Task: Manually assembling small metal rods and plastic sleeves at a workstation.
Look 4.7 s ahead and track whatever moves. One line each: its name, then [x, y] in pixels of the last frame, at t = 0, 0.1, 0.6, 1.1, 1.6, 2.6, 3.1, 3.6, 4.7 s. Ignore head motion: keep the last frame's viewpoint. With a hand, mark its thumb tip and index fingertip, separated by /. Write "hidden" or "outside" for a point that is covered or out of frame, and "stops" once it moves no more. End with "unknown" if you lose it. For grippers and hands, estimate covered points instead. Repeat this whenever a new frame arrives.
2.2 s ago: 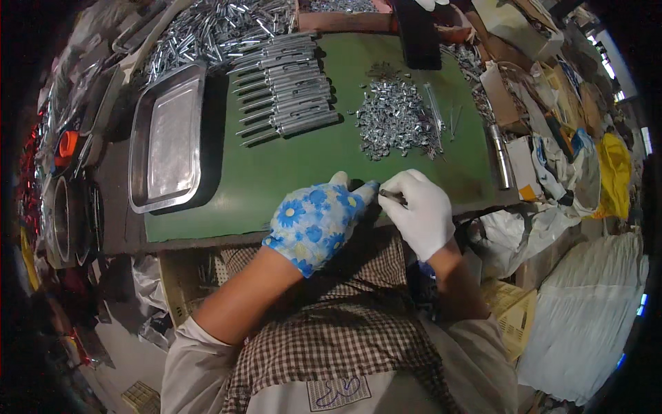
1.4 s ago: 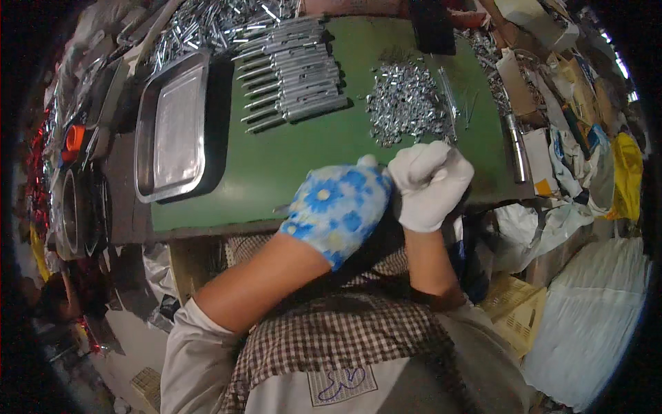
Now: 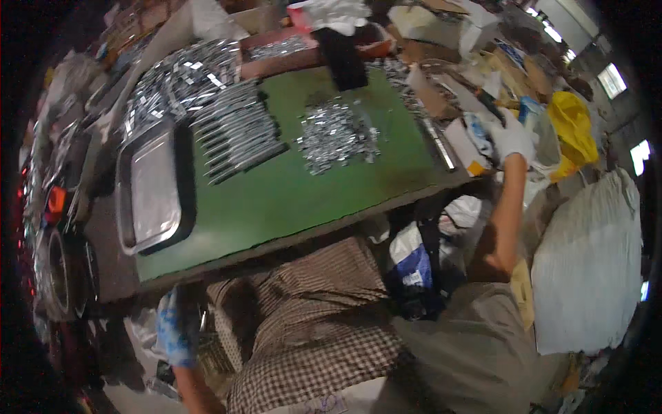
small dark metal hand tool: hidden hidden hidden hidden hidden [343, 115] [346, 146] [341, 145] [327, 99]
left hand: [191, 313]/[176, 288] [195, 305]/[185, 278] [243, 263]/[252, 235] [299, 173]/[310, 142] [278, 121]/[286, 106] [318, 130]/[315, 117] [327, 156]/[319, 153] [325, 161]/[321, 152] [302, 130]/[303, 108]
right hand: [490, 118]/[503, 108] [483, 114]/[489, 104] [357, 217]/[352, 202] [488, 132]/[497, 122] [509, 119]/[512, 112] [332, 125]/[336, 125] [339, 149]/[343, 142] [341, 151]/[342, 142] [322, 110]/[324, 104]

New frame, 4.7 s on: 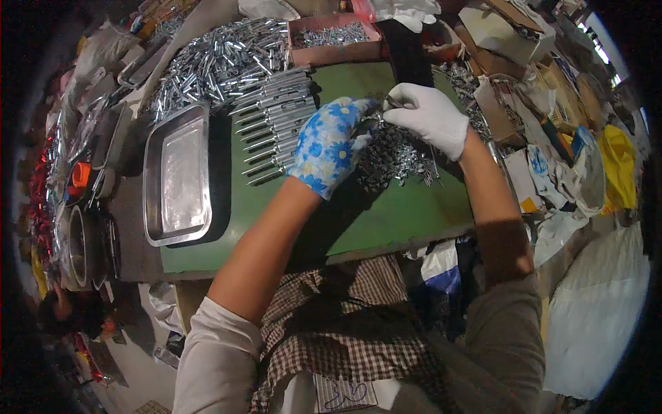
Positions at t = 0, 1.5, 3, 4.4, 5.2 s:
small dark metal hand tool: [393, 102] [409, 169] [362, 98] [378, 96] [398, 100]
left hand: [362, 135]/[366, 110] [384, 195]/[388, 175] [333, 136]/[337, 123] [342, 140]/[342, 128] [376, 112]/[368, 102]
right hand: [386, 115]/[388, 106] [403, 181]/[400, 174] [373, 102]/[376, 97] [383, 101]/[379, 94] [384, 111]/[388, 116]

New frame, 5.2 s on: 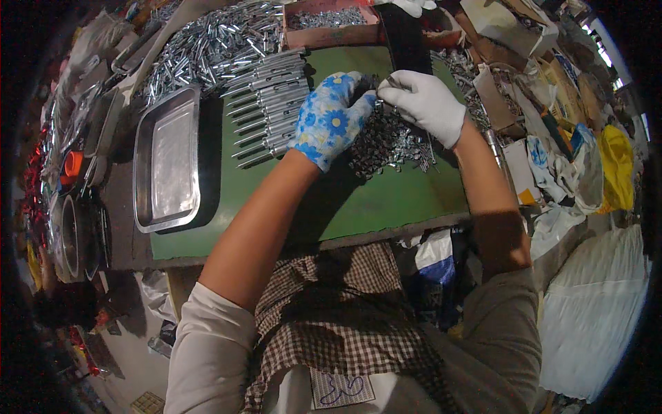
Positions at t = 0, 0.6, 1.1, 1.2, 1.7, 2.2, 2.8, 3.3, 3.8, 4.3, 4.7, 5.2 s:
small dark metal hand tool: [393, 83] [397, 138] [398, 188] [398, 197] [403, 98] [364, 67] [365, 70] [378, 76] [389, 103] [404, 103] [359, 71] [401, 108]
left hand: [370, 94]/[362, 84] [357, 102]/[347, 97] [369, 174]/[358, 165] [368, 194]/[357, 186] [346, 198]/[349, 174] [352, 195]/[351, 172] [347, 188]/[349, 171] [343, 152]/[341, 132] [355, 119]/[353, 104] [340, 124]/[343, 116] [318, 128]/[324, 114] [355, 128]/[345, 123]
right hand: [379, 93]/[383, 99] [382, 103]/[382, 97] [386, 181]/[388, 168] [391, 197]/[391, 186] [399, 104]/[395, 95] [370, 75]/[363, 67] [369, 79]/[364, 68] [377, 91]/[376, 77] [382, 114]/[379, 94] [394, 107]/[395, 98] [363, 80]/[365, 74] [394, 113]/[394, 103]

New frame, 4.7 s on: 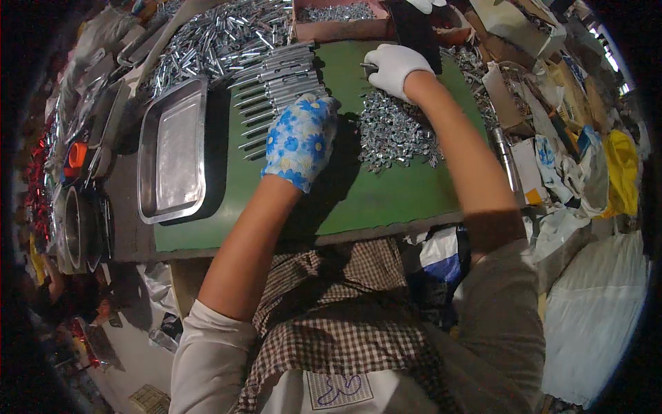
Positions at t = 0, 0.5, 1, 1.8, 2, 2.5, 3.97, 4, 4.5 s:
small dark metal hand tool: [369, 66] [412, 103] [425, 117] [396, 74] [397, 79] [393, 102] [383, 66] [387, 68] [403, 165]
left hand: [328, 121]/[335, 108] [365, 122]/[355, 117] [374, 144]/[380, 135] [347, 149]/[355, 127] [356, 118]/[366, 95] [349, 115]/[343, 110] [349, 145]/[356, 122] [348, 139]/[355, 114] [377, 173]/[365, 163]
right hand: [374, 75]/[376, 69] [405, 108]/[405, 99] [422, 119]/[420, 110] [404, 80]/[400, 72] [393, 91]/[389, 77] [389, 109]/[385, 96] [381, 77]/[386, 70] [380, 80]/[385, 71] [393, 170]/[390, 155]

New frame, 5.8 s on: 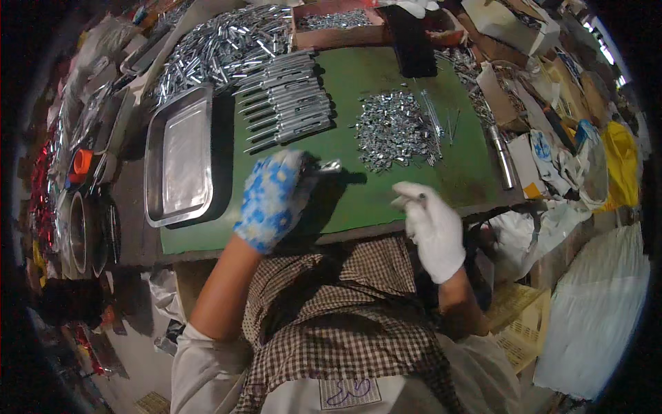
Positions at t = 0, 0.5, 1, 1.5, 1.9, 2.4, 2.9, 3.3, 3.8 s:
small dark metal hand tool: [419, 198] [397, 207] [405, 208] [437, 170] [411, 196] [400, 199] [422, 166] [403, 205] [402, 203]
silver rod and sleeve assembly: [310, 171] [344, 218] [352, 217] [376, 205] [377, 202] stops
left hand: [309, 176]/[311, 154] [334, 233]/[347, 199] [343, 231]/[358, 199] [354, 224]/[368, 197] [360, 214]/[368, 197] [361, 215]/[369, 197] [361, 216]/[370, 196] [363, 219]/[369, 198] [370, 216]/[373, 199]
right hand: [409, 202]/[401, 189] [382, 211]/[374, 211] [389, 208]/[384, 201] [422, 171]/[424, 161] [405, 191]/[408, 179] [391, 196]/[396, 187] [414, 167]/[420, 163] [395, 204]/[396, 196] [396, 202]/[399, 196]

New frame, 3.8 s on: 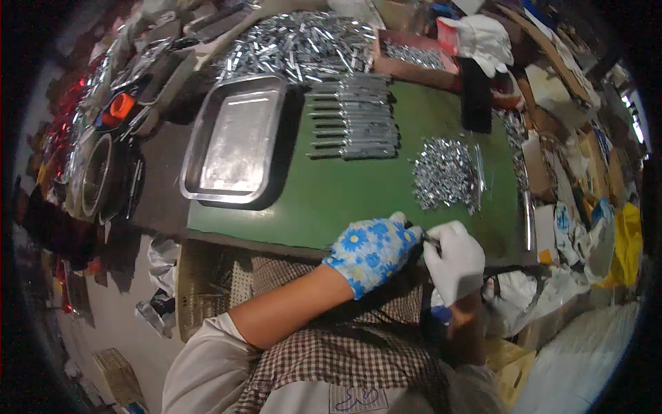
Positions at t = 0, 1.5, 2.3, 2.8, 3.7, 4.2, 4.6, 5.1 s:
small dark metal hand tool: [433, 243] hidden hidden hidden [431, 227] [429, 229] [433, 229] [455, 215]
silver rod and sleeve assembly: [421, 236] hidden [226, 283] hidden hidden hidden hidden hidden
silver rod and sleeve assembly: [354, 155] [354, 155] [354, 155] [354, 155] [355, 197] [381, 233] [383, 234] [406, 233]
left hand: [403, 248]/[409, 234] [423, 227]/[422, 219] [228, 281]/[224, 279] [200, 269]/[185, 250] [362, 198]/[362, 182] [369, 245]/[390, 215] [373, 248]/[394, 218] [383, 246]/[397, 225]
right hand: [428, 241]/[432, 237] [488, 207]/[465, 216] [464, 205]/[451, 195] [446, 217]/[438, 210] [425, 230]/[419, 213] [413, 231]/[408, 238] [419, 230]/[417, 238] [448, 213]/[456, 206]

